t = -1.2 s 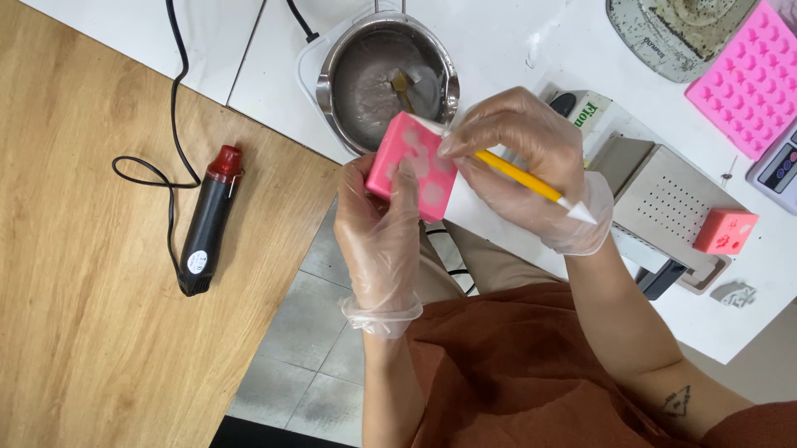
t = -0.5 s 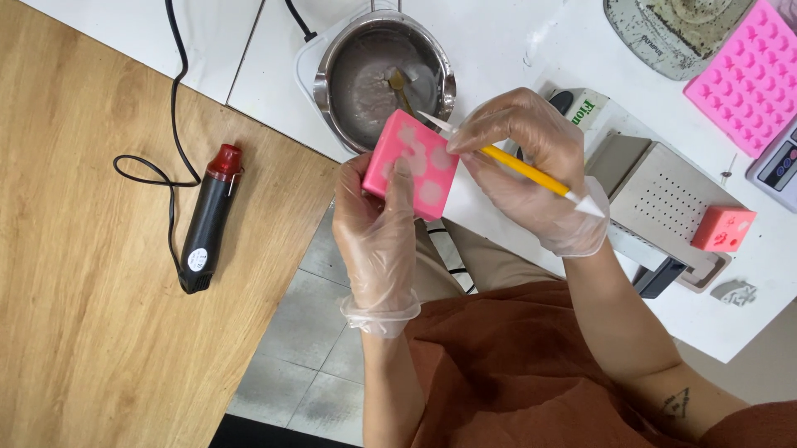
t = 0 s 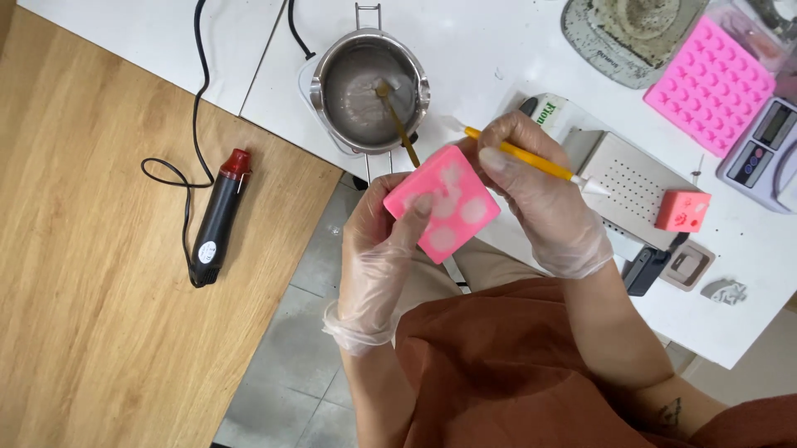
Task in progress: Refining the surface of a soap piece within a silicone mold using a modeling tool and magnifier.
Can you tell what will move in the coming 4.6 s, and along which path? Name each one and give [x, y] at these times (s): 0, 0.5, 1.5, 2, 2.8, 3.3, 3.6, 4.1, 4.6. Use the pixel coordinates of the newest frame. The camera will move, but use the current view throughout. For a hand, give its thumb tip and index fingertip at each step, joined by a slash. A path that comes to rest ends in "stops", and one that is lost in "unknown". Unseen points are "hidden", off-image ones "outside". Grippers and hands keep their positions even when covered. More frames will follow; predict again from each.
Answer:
square pink silicone mold with white soap pieces: [442, 203] [467, 226] [485, 395] [488, 403] [495, 392] [499, 380] [501, 384] [488, 365] [457, 285]
yellow modeling tool with white tips: [526, 157] [588, 223] [680, 408] [672, 417] [658, 407] [651, 387] [650, 385] [637, 370] [589, 277]
left hand: [427, 195]/[426, 182] [461, 269]/[442, 226] [423, 412]/[444, 360] [408, 404]/[445, 356] [514, 406]/[478, 352] [515, 402]/[479, 351] [520, 409]/[483, 364] [505, 385]/[469, 340] [469, 293]/[441, 257]
right hand: [487, 150]/[491, 155] [536, 201]/[550, 210] [569, 397]/[601, 378] [579, 409]/[586, 377] [547, 406]/[578, 375] [543, 392]/[582, 362] [544, 390]/[587, 367] [528, 373]/[578, 358] [497, 291]/[535, 275]

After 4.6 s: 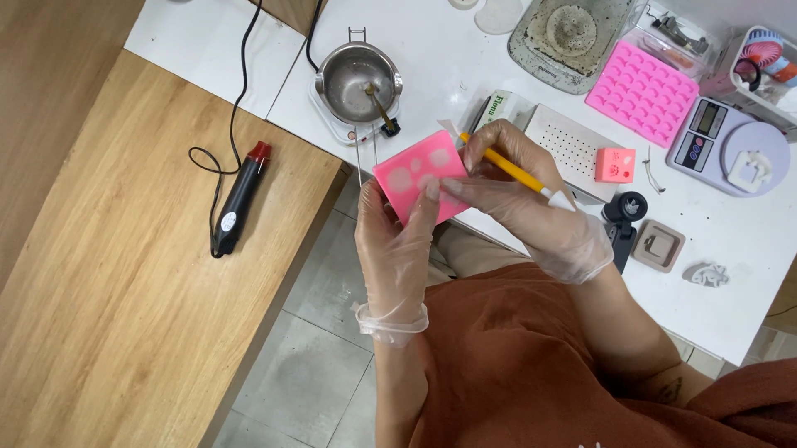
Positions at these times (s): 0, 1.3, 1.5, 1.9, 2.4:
square pink silicone mold with white soap pieces: [422, 182] [378, 120] [379, 120] [369, 119] [362, 123]
yellow modeling tool with white tips: [506, 164] [454, 127] [450, 122] [454, 104] [430, 114]
left hand: [429, 184]/[412, 168] [368, 118]/[366, 116] [369, 118]/[367, 115] [358, 118]/[358, 118] [354, 119]/[352, 118]
right hand: [449, 184]/[471, 168] [434, 131]/[435, 125] [432, 124]/[436, 119] [435, 105]/[434, 99] [414, 115]/[414, 106]

